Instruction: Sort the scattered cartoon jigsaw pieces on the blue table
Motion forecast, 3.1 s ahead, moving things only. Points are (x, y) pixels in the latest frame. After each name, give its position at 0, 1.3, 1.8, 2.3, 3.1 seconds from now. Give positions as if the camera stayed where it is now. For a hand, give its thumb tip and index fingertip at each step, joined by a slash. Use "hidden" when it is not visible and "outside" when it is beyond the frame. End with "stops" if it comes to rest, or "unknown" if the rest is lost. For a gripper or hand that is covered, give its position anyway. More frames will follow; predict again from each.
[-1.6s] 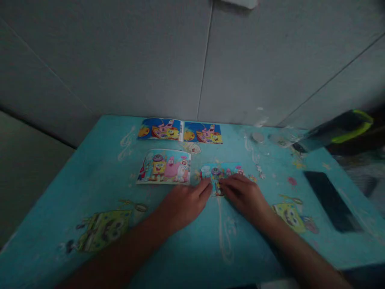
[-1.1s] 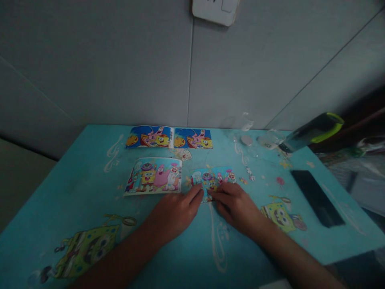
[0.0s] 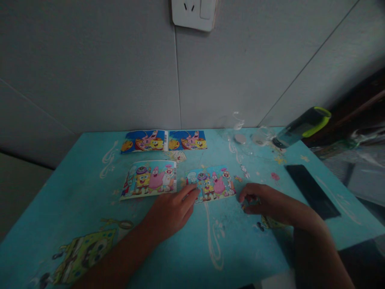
right hand: (248, 209)/(242, 204) (201, 262)/(189, 230) (211, 247)/(197, 230) (238, 222)/(225, 213) (249, 177)/(248, 176)

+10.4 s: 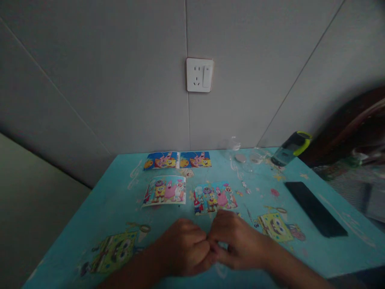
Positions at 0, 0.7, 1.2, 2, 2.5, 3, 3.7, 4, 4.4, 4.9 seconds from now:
yellow and pink jigsaw piece: (239, 193) (239, 194) (234, 186) (221, 187) (218, 192) (218, 191) (215, 193) stops
left hand: (212, 253)/(201, 257) (204, 244)/(190, 249) (203, 241)/(190, 246) stops
right hand: (209, 249)/(217, 252) (240, 193)/(242, 192) (236, 191)/(234, 189) (222, 186)/(222, 190) (221, 191)/(218, 191) (221, 190)/(219, 190) (218, 193)/(215, 193) (217, 196)/(215, 195) stops

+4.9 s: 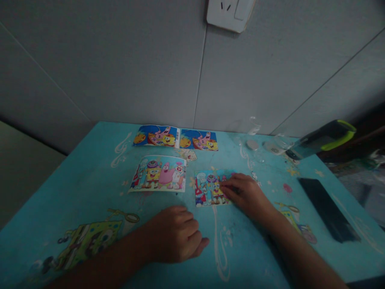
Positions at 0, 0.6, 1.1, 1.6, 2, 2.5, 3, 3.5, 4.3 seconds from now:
pale blue and white jigsaw piece: hidden hidden (255, 176) (255, 176) (256, 170) (252, 172) (251, 175) (238, 186) (237, 185)
left hand: (204, 239)/(189, 242) (201, 217)/(189, 224) (201, 227)/(196, 227) (204, 230)/(197, 242) (204, 222)/(194, 235) (202, 220)/(190, 230) stops
right hand: (224, 189)/(220, 187) (225, 192)/(220, 190) (185, 243)/(183, 209) (194, 241)/(183, 217) (260, 168)/(258, 166) (255, 175)/(252, 170) (253, 178)/(250, 178) (241, 189)/(239, 191) (240, 189)/(237, 190)

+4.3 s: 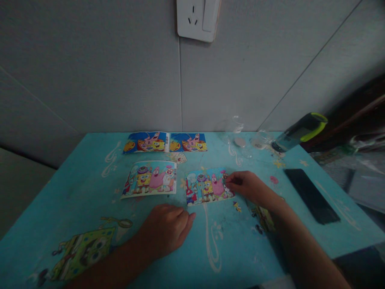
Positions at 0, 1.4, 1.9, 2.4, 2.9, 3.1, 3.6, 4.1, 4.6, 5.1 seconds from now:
pale blue and white jigsaw piece: (226, 181) (227, 182) (229, 182) (228, 181) (239, 173) (236, 173) (236, 173) hidden hidden hidden
white and pink jigsaw piece: (246, 178) (246, 178) (246, 178) (246, 178) (246, 178) (246, 178) (245, 177) (234, 173) (216, 180) (223, 177)
right hand: (229, 185)/(227, 186) (228, 188)/(226, 185) (230, 191)/(231, 189) (230, 182)/(227, 182) (243, 171)/(240, 168) (248, 172)/(246, 172) (245, 177)/(246, 178) (237, 175)/(233, 170) (223, 181)/(219, 179) (228, 175)/(224, 176)

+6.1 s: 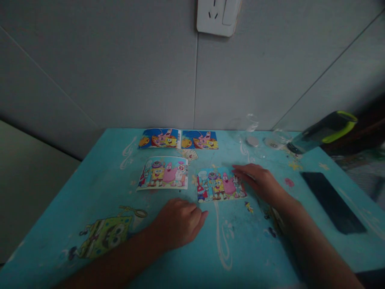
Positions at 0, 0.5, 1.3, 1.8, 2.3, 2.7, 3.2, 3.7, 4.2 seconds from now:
right hand: (240, 176)/(232, 169) (240, 180)/(234, 175) (243, 179)/(234, 173) (242, 178)/(239, 180) (241, 178)/(237, 180) stops

